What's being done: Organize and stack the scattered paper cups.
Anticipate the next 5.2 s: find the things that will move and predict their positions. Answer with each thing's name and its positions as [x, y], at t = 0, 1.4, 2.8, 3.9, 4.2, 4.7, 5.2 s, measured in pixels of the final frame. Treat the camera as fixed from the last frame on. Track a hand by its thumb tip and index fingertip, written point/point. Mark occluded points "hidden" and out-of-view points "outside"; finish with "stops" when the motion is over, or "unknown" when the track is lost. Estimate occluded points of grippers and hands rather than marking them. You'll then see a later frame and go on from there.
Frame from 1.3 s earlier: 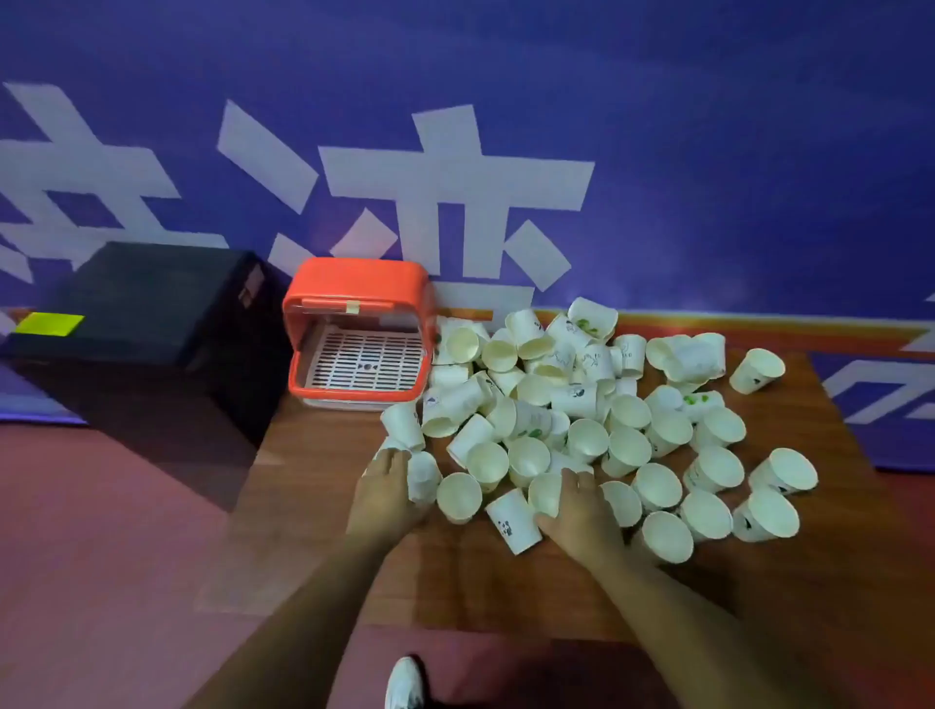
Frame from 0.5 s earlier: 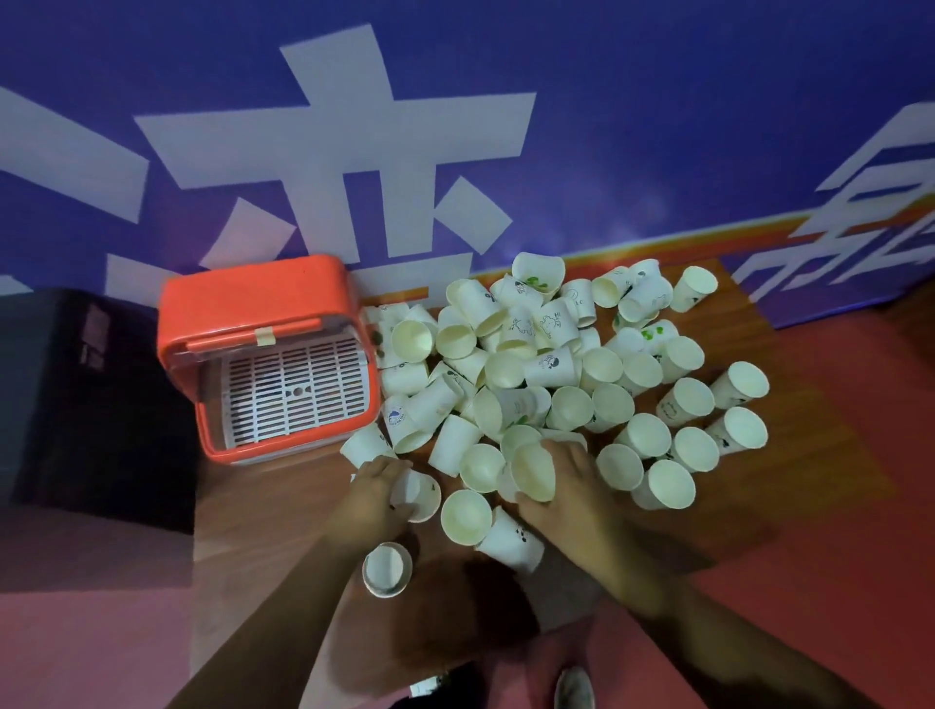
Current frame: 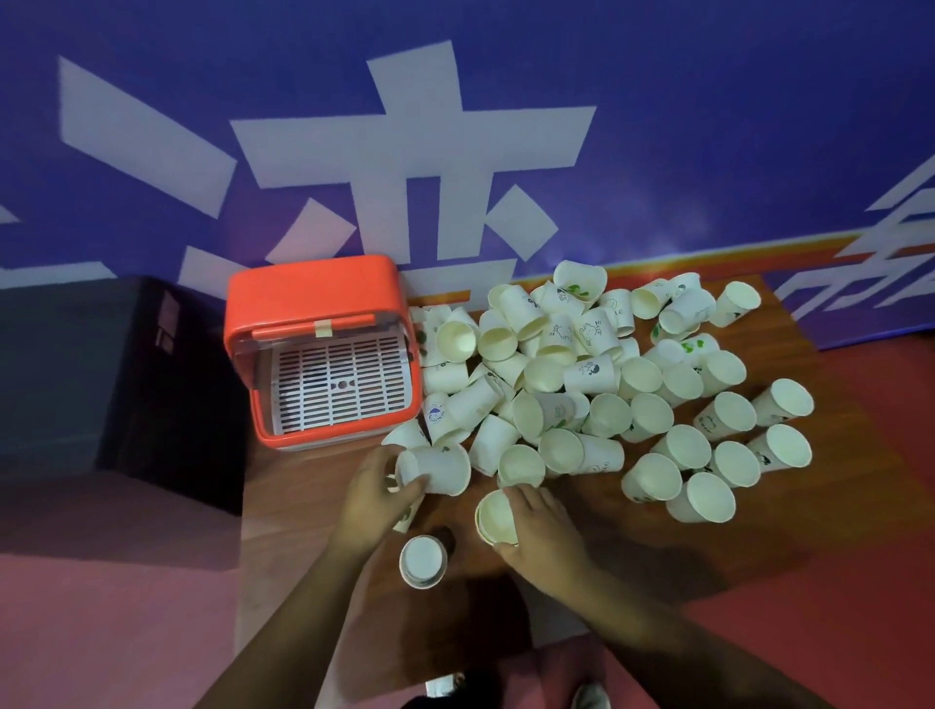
white paper cup: [435, 469] [427, 492] [500, 532] hidden hidden hidden hidden
white paper cup: [424, 561] [424, 561] [433, 564] [496, 536] hidden hidden hidden
white paper cup: [520, 468] [520, 468] [520, 468] [517, 503] [501, 526] [501, 534] [501, 534]
white paper cup with green leaves: [406, 509] [406, 509] [406, 509] [407, 502] [411, 496] [397, 500] [469, 505]
white paper cup with black print: [561, 450] [561, 450] [561, 450] [561, 450] [561, 450] [561, 450] [522, 466]
left hand: [427, 476]/[411, 458] [451, 533]/[430, 499] [443, 582]/[427, 538] [392, 483]/[370, 481] [417, 490]/[386, 474] [415, 502]/[384, 480] [480, 524]/[456, 476]
right hand: [491, 541]/[501, 479] [508, 550]/[523, 480] [500, 567]/[501, 499] [505, 536]/[514, 480] [495, 560]/[501, 494] [521, 518]/[530, 485] [534, 501]/[530, 486]

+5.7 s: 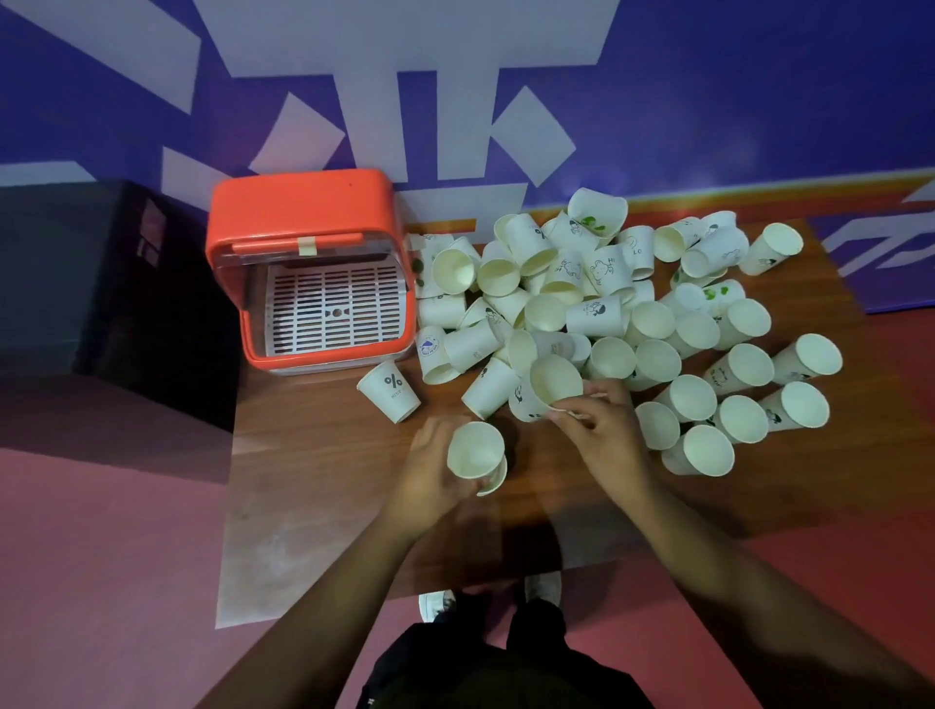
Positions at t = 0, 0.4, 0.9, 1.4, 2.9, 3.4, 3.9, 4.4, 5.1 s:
white paper cup with green leaves: [475, 452] [481, 473] hidden hidden hidden hidden hidden hidden hidden
white paper cup with black print: [546, 386] [546, 419] [494, 455] [483, 469] hidden hidden hidden hidden hidden
white paper cup with percent sign: [389, 392] [389, 392] [373, 420] [398, 417] [496, 441] hidden hidden hidden hidden
white paper cup: [555, 391] [555, 391] [555, 391] [555, 391] [526, 411] [499, 445] [502, 448] [502, 448] hidden
white paper cup: [597, 400] [597, 400] [597, 400] [597, 400] [597, 400] [597, 400] [583, 397] [571, 407] [571, 383]
white paper cup: [470, 345] [470, 345] [470, 345] [470, 345] [470, 345] [470, 345] [483, 339] [493, 401] [508, 439]
left hand: [489, 480]/[473, 423] [492, 519]/[472, 432] [372, 405]/[339, 397] [378, 412]/[376, 430] [455, 387]/[443, 377] [463, 343]/[438, 330] [478, 370]/[448, 342] [496, 426]/[494, 376] [517, 481]/[504, 406]
right hand: [552, 416]/[552, 407] [532, 437]/[537, 438] [479, 488]/[496, 410] [475, 482]/[498, 418] [512, 437]/[515, 417] [485, 474]/[500, 407] [583, 429]/[596, 389] [577, 439]/[580, 398] [556, 404]/[583, 356]

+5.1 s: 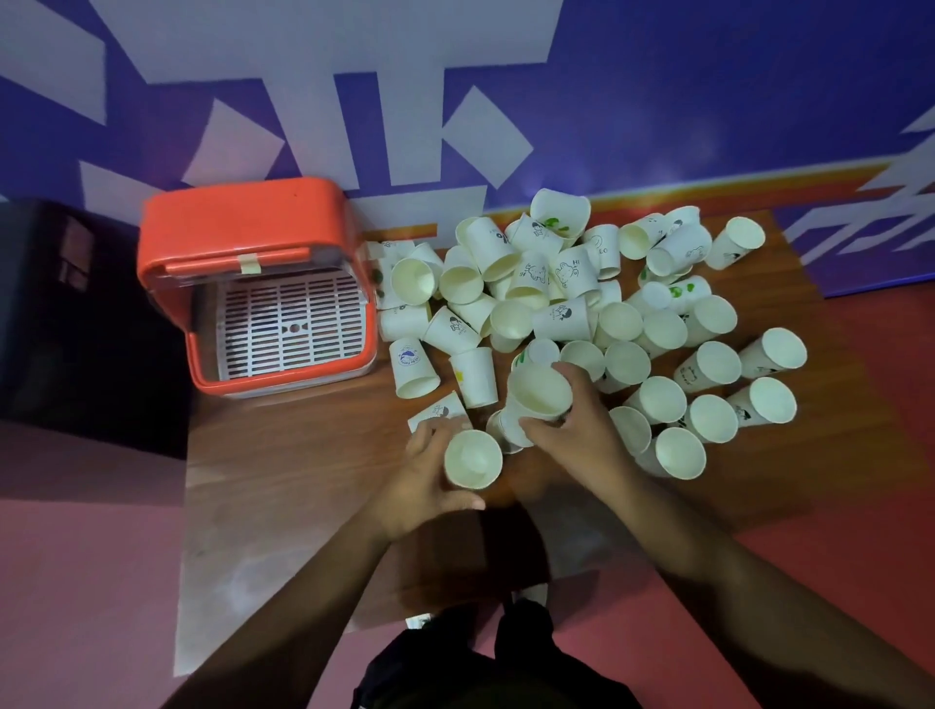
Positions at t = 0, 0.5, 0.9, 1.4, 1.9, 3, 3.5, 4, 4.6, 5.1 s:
white paper cup with bear print (base of a stack): [473, 462] [473, 462] [473, 462] [473, 462] [473, 462] [473, 462] [473, 462] [470, 465] [471, 461] [521, 446]
white paper cup: [536, 398] [470, 465] [471, 460] [471, 460] [471, 460] hidden hidden hidden hidden hidden
white paper cup with small dark print: [437, 417] [432, 408] [433, 413] [375, 449] [404, 424] [473, 462] [477, 472] hidden hidden hidden
white paper cup with green leaves: [507, 428] [507, 428] [507, 427] [502, 433] [529, 393] [551, 424] [531, 425] [470, 458] [478, 432] hidden
left hand: [485, 503]/[469, 423] [427, 432]/[411, 403] [427, 445]/[407, 408] [398, 479]/[369, 435] [424, 465]/[408, 414] [473, 460]/[443, 395] [476, 502]/[455, 431] [462, 476]/[453, 429] [481, 478]/[465, 417] [521, 427]/[517, 405]
right hand: [520, 422]/[547, 368] [464, 498]/[475, 429] [498, 481]/[505, 416] [512, 449]/[493, 410] [541, 388]/[544, 401] [538, 427]/[561, 386] [515, 448]/[537, 383] [472, 492]/[477, 420] [486, 454]/[489, 441] [608, 445]/[615, 427]

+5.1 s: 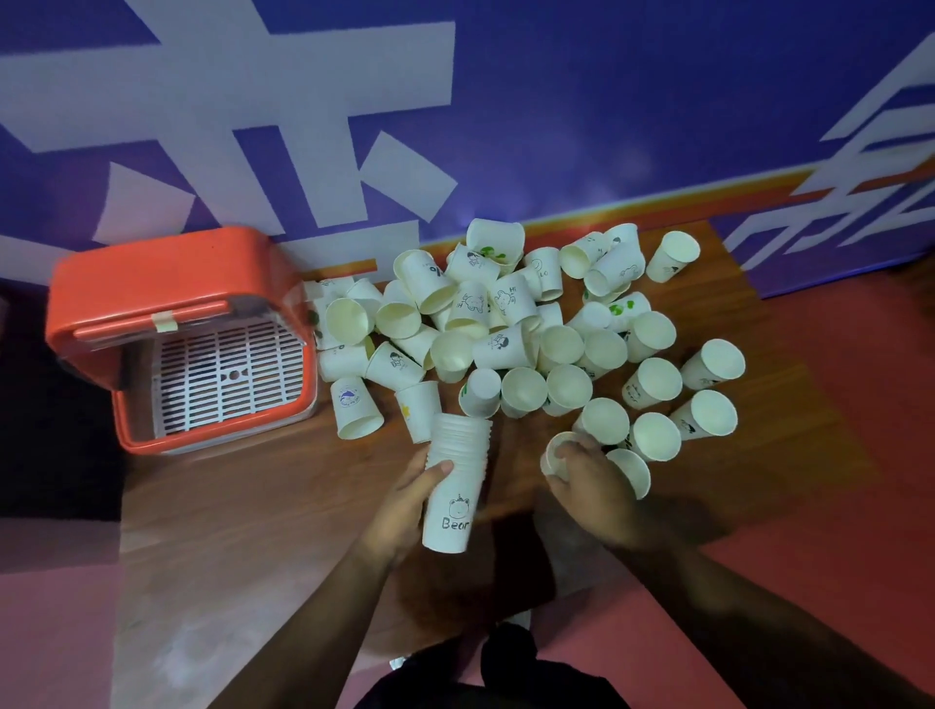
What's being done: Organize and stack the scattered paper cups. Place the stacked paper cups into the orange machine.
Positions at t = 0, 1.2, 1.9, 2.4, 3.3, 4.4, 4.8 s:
white paper cup with bear print (base of a stack): [454, 487] [528, 500] [522, 510] [564, 490] [555, 473] [254, 460] [149, 381]
white paper cup: [562, 456] [566, 477] hidden hidden hidden hidden hidden
white paper cup: [628, 474] [628, 474] [604, 448] [587, 467] hidden hidden hidden
white paper cup: [654, 437] [654, 437] [654, 437] [654, 437] [652, 411] hidden hidden
left hand: [452, 468]/[453, 443] [552, 525]/[537, 465] [554, 534]/[519, 482] [584, 529]/[562, 470] [579, 509]/[559, 455] [267, 506]/[226, 455] [130, 421]/[107, 365]
right hand: [550, 474]/[558, 455] [575, 479]/[571, 467] [631, 482]/[638, 479] [610, 494]/[608, 431] [680, 416]/[685, 416] [254, 457]/[242, 439] [123, 392]/[137, 357]

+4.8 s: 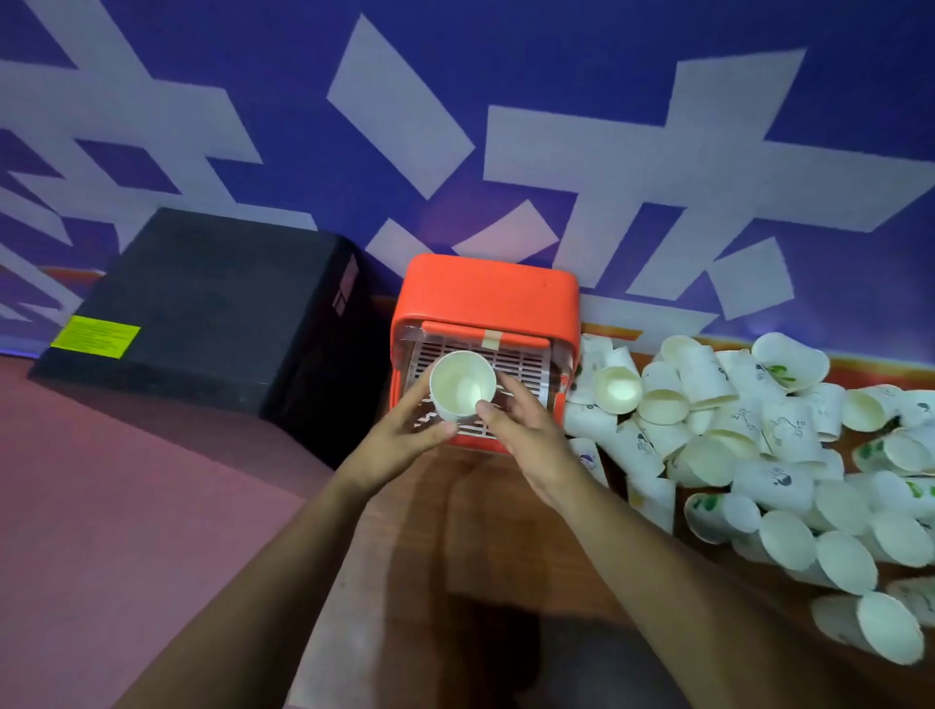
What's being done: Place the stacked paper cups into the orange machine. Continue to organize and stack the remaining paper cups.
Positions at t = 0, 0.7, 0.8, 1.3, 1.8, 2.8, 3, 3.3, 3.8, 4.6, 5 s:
white paper cup with bear print (base of a stack): [463, 387] [449, 358] stops
white paper cup with blue print: [587, 460] [587, 460] [587, 460] [584, 464] [580, 467] [568, 535] [574, 540] [639, 576] [683, 603] stops
white paper cup with yellow print: [653, 501] [653, 501] [653, 501] [653, 501] [653, 501] [648, 498] [644, 505] [712, 565] [706, 580] [695, 595] [696, 596]
white paper cup: [779, 539] [779, 539] [779, 539] [779, 539] [779, 539] [779, 539] [779, 539] [779, 539] [779, 539] [778, 544] [813, 597]
left hand: [462, 426]/[451, 366] [438, 358]/[438, 341] [439, 351]/[438, 339] [450, 412]/[453, 411] [575, 473]/[573, 476] [573, 570]/[568, 513] [576, 573]/[570, 514] [641, 609]/[636, 547] [736, 616]/[699, 529] [723, 617]/[689, 544] [769, 542]/[729, 486]
right hand: [474, 401]/[482, 370] [467, 361]/[456, 355] [463, 359]/[453, 354] [528, 418]/[527, 406] [598, 465]/[598, 457] [637, 510]/[670, 511] [631, 521]/[662, 513] [698, 589]/[720, 561] [700, 619]/[715, 560] [800, 581]/[795, 581] [826, 630]/[829, 637]

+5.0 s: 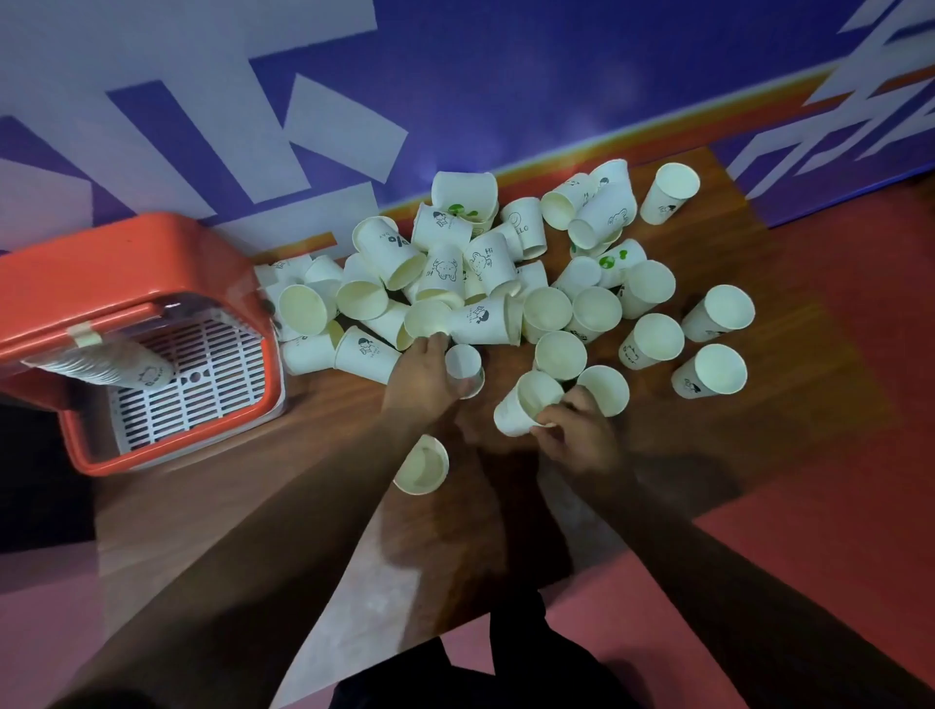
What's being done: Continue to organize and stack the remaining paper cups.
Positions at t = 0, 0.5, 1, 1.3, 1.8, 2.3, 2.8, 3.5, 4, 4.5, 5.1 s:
white paper cup: [527, 403] [479, 431] [414, 473] [417, 471] [417, 471] hidden hidden hidden hidden hidden hidden
white paper cup with green leaves: [463, 370] [445, 374] [362, 371] [428, 409] [523, 422] [416, 460] [410, 482] hidden hidden hidden hidden
white paper cup with cartoon figure: [482, 322] [482, 322] [482, 322] [470, 362] [450, 429] [376, 388] [404, 427] [420, 470] [420, 489] [420, 489] hidden
white paper cup with cartoon figure: [367, 355] [367, 355] [367, 355] [367, 355] [367, 355] [367, 355] [367, 355] [367, 355] [379, 381] [375, 399] [403, 484]
white paper cup: [602, 390] [602, 390] [602, 390] [602, 390] [602, 390] [602, 390] [602, 390] [602, 390] [602, 390] [595, 398] [513, 394]
left hand: [482, 377]/[445, 344] [443, 374]/[426, 342] [329, 396]/[332, 387] [390, 426]/[396, 404] [436, 450]/[461, 414] [377, 391]/[367, 376] [394, 464]/[391, 417] [346, 391]/[341, 344] [348, 391]/[354, 353] [371, 431]/[354, 385] [411, 516]/[413, 441]
right hand: [536, 426]/[542, 430] [480, 453]/[484, 424] [409, 509]/[410, 425] [451, 398]/[461, 376] [537, 411]/[542, 401] [402, 488]/[413, 418] [414, 433]/[425, 391] [407, 504]/[420, 434] [449, 513]/[453, 436] [595, 437]/[596, 429] [502, 426]/[508, 423]

